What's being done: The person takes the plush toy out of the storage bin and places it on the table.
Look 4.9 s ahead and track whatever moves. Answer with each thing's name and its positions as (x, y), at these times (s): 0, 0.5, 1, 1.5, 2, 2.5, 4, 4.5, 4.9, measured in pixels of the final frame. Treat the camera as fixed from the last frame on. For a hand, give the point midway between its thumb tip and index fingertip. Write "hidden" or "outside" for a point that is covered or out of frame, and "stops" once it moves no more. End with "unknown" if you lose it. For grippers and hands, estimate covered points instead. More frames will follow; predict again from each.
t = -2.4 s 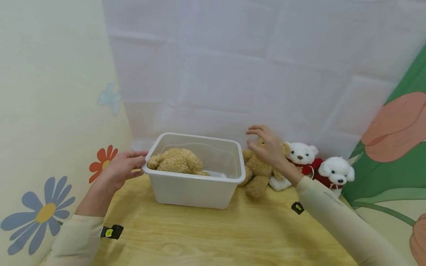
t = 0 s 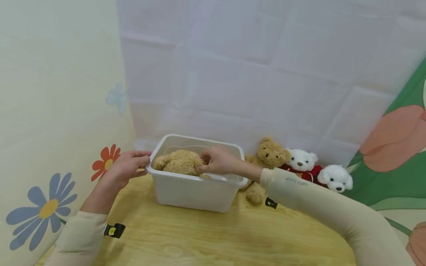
tan teddy bear: hidden (190, 163) (202, 166) (197, 167) (197, 166) (205, 166) (218, 159) (215, 160) (208, 162)

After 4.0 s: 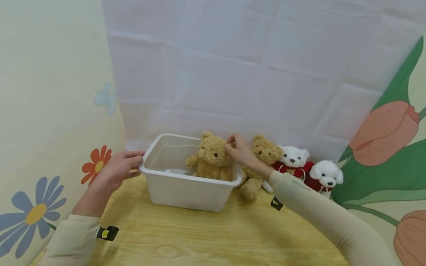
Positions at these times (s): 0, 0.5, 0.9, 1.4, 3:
tan teddy bear: (211, 158) (209, 159) (202, 161) (200, 157) hidden
right hand: (217, 144) (209, 148) (202, 155) (200, 150) unknown

